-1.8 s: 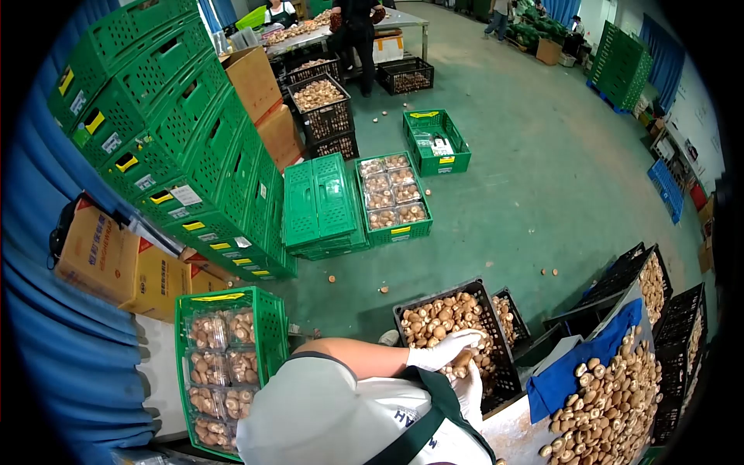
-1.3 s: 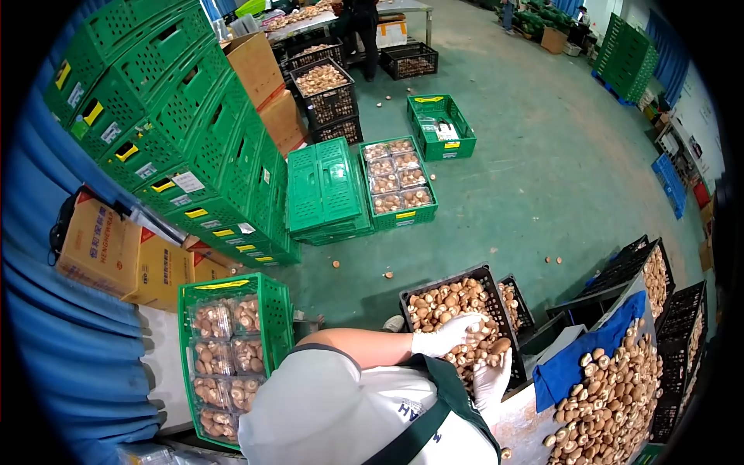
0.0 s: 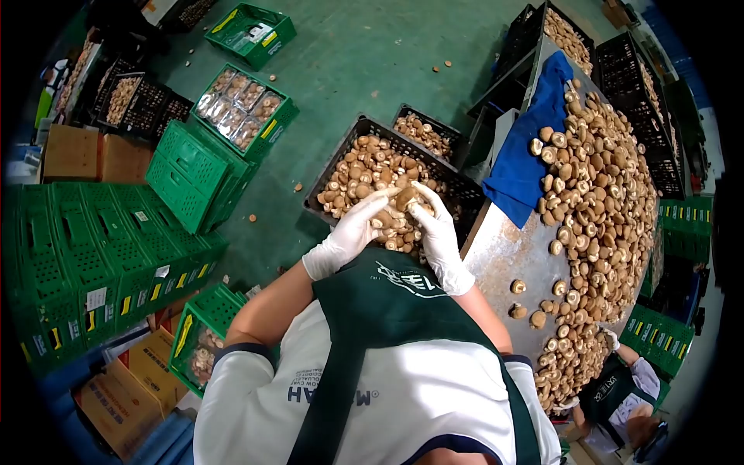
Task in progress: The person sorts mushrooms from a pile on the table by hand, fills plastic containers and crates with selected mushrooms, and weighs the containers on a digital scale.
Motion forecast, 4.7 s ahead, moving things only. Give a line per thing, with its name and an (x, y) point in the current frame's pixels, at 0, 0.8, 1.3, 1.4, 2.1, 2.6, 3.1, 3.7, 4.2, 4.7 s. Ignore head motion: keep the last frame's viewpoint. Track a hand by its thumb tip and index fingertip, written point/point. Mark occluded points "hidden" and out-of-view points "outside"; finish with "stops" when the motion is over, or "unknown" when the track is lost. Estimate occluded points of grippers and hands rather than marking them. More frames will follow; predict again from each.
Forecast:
handful of brown mushrooms: (382, 219) (387, 214) (385, 212) (386, 225) (396, 232) stops
brown shiitake mushroom: (408, 199) (445, 167) hidden hidden hidden hidden hidden hidden hidden hidden
left hand: (381, 199)/(398, 189) (390, 205)/(400, 198) (387, 197)/(399, 196) (392, 203)/(401, 206) (399, 216)/(407, 221) (399, 221)/(410, 227) stops
right hand: (413, 206)/(413, 185) (440, 172)/(447, 158) (389, 198)/(387, 177) (383, 217)/(379, 201) (398, 228)/(396, 210) stops

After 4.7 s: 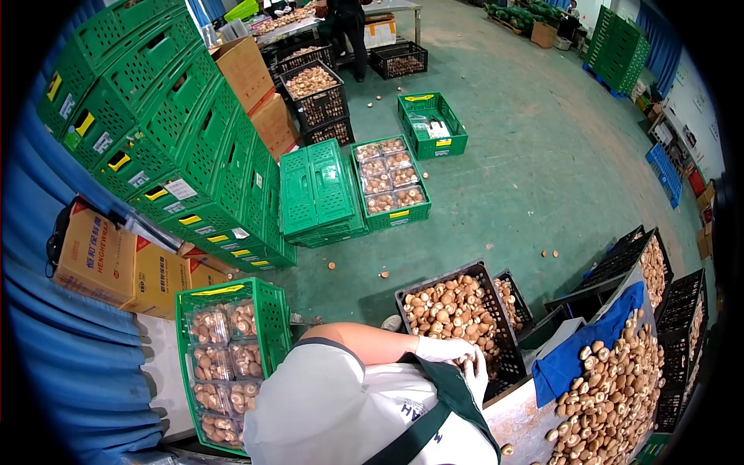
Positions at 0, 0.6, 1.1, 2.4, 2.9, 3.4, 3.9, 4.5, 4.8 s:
handful of brown mushrooms: (463, 362) (463, 361) (462, 362) (460, 364) (462, 360) (463, 372) (468, 371) (474, 381) (471, 391)
small bunch of brown mushrooms: (508, 450) (508, 450) (508, 450) (510, 452) (519, 393) (498, 381) (494, 372) (494, 392) (474, 410)
left hand: (473, 353)/(475, 362) (474, 354)/(478, 363) (472, 355)/(473, 364) (476, 363)/(480, 369) (476, 360)/(484, 365) (485, 366)/(486, 373) (491, 363)/(495, 374) (493, 379)/(500, 380) (471, 408)/(512, 378)
right hand: (468, 360)/(475, 348) (467, 360)/(474, 348) (466, 364)/(473, 349) (504, 447)/(519, 452) (532, 398)/(526, 381) (496, 386)/(519, 365) (488, 387)/(512, 369) (505, 402)/(513, 382) (495, 410)/(489, 407)

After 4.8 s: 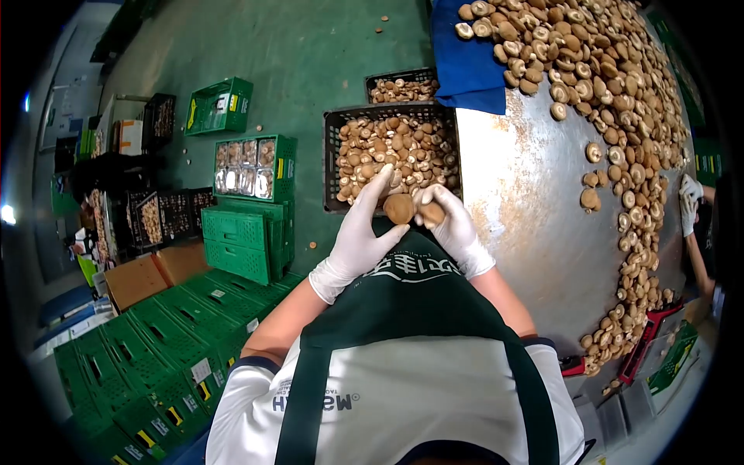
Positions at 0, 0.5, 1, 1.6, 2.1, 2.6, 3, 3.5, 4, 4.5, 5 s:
handful of brown mushrooms: (399, 208) (449, 221) (533, 429) (536, 410) stops
small bunch of brown mushrooms: (430, 213) (454, 238) (533, 430) (536, 410) stops
cluster of brown mushrooms: (589, 199) (589, 199) (589, 199) (589, 199) (591, 185) (587, 190) (594, 201) (586, 168) (485, 157) (440, 143) (462, 166)
white-stemmed mushroom: hidden hidden hidden hidden hidden hidden hidden hidden hidden (536, 90) (555, 130)
left hand: (403, 228)/(383, 165) (446, 241)/(473, 171) (449, 247)/(474, 229) (445, 190)/(457, 170) (519, 167)/(533, 143) (519, 164)/(532, 139) (515, 164)/(529, 141) (517, 163)/(529, 142) (491, 131)/(507, 144) (445, 112)/(461, 121) (480, 141)/(487, 144)
right hand: (437, 191)/(425, 200) (462, 220)/(448, 201) (538, 435)/(546, 433) (572, 251)/(593, 257) (588, 176)/(608, 176) (583, 182)/(609, 185) (599, 192)/(601, 192) (589, 158)/(595, 165) (483, 158)/(500, 140) (528, 94)/(538, 80) (553, 136)/(561, 128)

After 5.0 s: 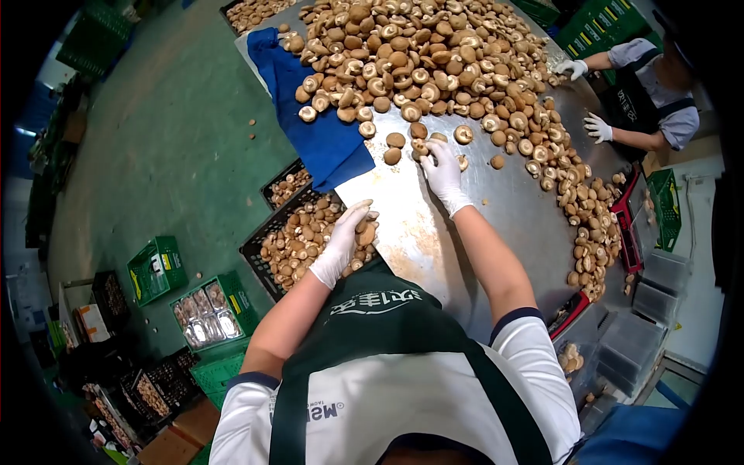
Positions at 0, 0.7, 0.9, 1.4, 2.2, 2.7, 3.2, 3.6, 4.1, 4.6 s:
cluster of brown mushrooms: (365, 232) (312, 277) (304, 280) (327, 223) (434, 141) (375, 182) (370, 228) (335, 265) (303, 279) (333, 268)
white-stemmed mushroom: (421, 150) (283, 159) hidden hidden hidden hidden hidden hidden hidden hidden
round brown mushroom: hidden hidden hidden hidden hidden (447, 181) (439, 205) (395, 275) (395, 275) (459, 263)
small brown mushroom: hidden hidden hidden hidden hidden hidden hidden (370, 122) (259, 168) hidden
left hand: (363, 208)/(372, 203) (296, 259)/(307, 252) (290, 261)/(299, 256) (327, 213)/(330, 205) (445, 150)/(436, 126) (386, 174)/(376, 158) (371, 206)/(377, 200) (328, 248)/(332, 237) (287, 264)/(297, 253) (325, 250)/(336, 241)
right hand: (422, 156)/(425, 144) (289, 165)/(287, 148) (295, 170)/(290, 150) (474, 157)/(474, 142) (443, 120)/(441, 107) (393, 68)/(399, 47) (437, 148)/(442, 126) (370, 132)/(367, 118) (270, 175)/(261, 168) (459, 271)/(455, 262)

